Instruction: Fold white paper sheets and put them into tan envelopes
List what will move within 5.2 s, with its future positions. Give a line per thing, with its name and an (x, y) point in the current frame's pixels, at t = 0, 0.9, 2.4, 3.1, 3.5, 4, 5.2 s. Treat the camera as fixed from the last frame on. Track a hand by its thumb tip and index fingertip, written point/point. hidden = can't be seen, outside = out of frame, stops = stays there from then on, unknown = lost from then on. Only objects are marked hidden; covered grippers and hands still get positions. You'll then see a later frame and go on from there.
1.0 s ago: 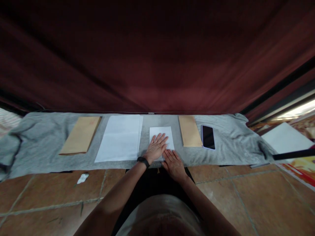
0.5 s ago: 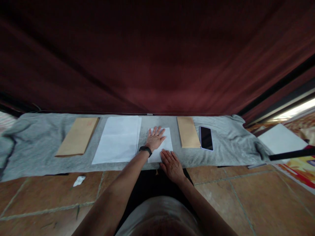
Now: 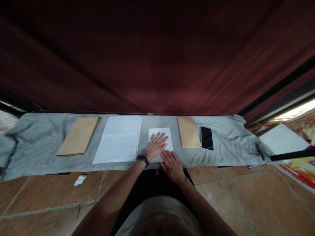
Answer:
folded white paper sheet: (160, 144) (160, 144) (160, 146) (164, 150) (162, 153) (163, 148) (161, 148)
left hand: (165, 145)/(168, 138) (149, 162)/(156, 155) (148, 159)/(156, 154) (155, 146)/(154, 140) (153, 142)/(156, 139) (163, 150)/(165, 143) (159, 150)/(159, 141)
right hand: (162, 165)/(161, 154) (164, 163)/(161, 154) (173, 158)/(166, 152) (178, 140)/(176, 138) (176, 155)/(178, 155) (176, 156)/(179, 157) (162, 148)/(161, 139)

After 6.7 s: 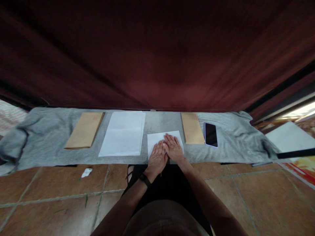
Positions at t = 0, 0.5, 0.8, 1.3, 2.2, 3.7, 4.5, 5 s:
left hand: (165, 155)/(166, 144) (161, 154)/(157, 143) (159, 153)/(155, 142) (164, 148)/(163, 139) (160, 143)/(157, 134) (157, 143)/(153, 134) (164, 157)/(161, 145) (158, 158)/(161, 150)
right hand: (165, 145)/(164, 137) (171, 147)/(173, 137) (173, 149)/(175, 139) (168, 147)/(166, 139) (169, 140)/(173, 132) (175, 153)/(179, 143) stops

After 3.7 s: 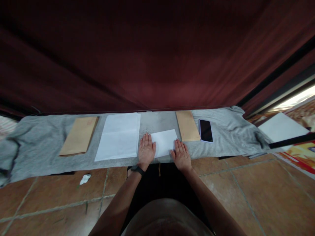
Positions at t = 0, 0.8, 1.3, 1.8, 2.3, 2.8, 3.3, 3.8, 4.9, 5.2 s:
left hand: (154, 144)/(149, 135) (161, 156)/(157, 145) (155, 158)/(157, 150) unknown
right hand: (172, 151)/(175, 141) (172, 152)/(176, 142) (172, 152)/(176, 142) (169, 151)/(171, 141) (162, 146)/(161, 138) (164, 142)/(167, 133) (170, 148)/(173, 138) (175, 154)/(180, 144) (169, 152)/(169, 143) (170, 154)/(173, 144)

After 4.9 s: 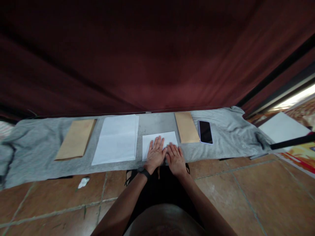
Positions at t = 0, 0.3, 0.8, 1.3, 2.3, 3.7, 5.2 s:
left hand: (165, 149)/(164, 139) (161, 147)/(157, 138) (158, 149)/(152, 139) (159, 145)/(156, 136) (163, 134)/(165, 133) (144, 157)/(154, 151) (152, 169)/(155, 157)
right hand: (168, 155)/(168, 146) (169, 156)/(172, 146) (170, 157)/(174, 146) (172, 158)/(176, 147) (176, 155)/(179, 145) (174, 162)/(163, 155) (175, 162)/(165, 156)

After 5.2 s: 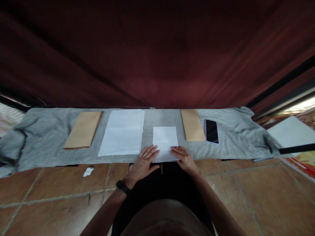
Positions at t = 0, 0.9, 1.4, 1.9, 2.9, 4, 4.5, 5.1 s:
folded white paper sheet: (165, 144) (165, 141) (165, 140) (165, 139) (165, 137) stops
left hand: (157, 163)/(160, 152) (155, 156)/(158, 154) (156, 154)/(158, 152) (155, 147)/(155, 151) (156, 141)/(155, 135) (163, 143)/(165, 139) (162, 144)/(165, 139) (163, 142)/(164, 137)
right hand: (179, 159)/(170, 152) (178, 154)/(174, 151) (176, 151)/(174, 150) (176, 146)/(176, 147) (175, 140)/(177, 141) (174, 137)/(176, 138) (175, 136)/(176, 137) (175, 134)/(177, 135)

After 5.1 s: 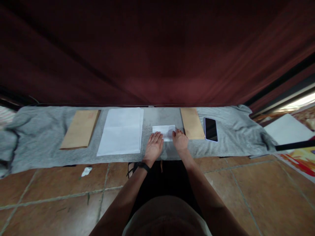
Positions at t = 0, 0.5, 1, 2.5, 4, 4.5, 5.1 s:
left hand: (163, 141)/(163, 136) (163, 140)/(163, 134) (162, 140)/(162, 133) (160, 142)/(161, 132) (163, 137)/(160, 128) (159, 138)/(159, 129) (160, 137)/(155, 129)
right hand: (174, 133)/(176, 133) (174, 131)/(176, 131) (174, 130)/(176, 129) (161, 141)/(162, 133) (172, 138)/(175, 130) (158, 136)/(159, 129) (167, 135)/(171, 127)

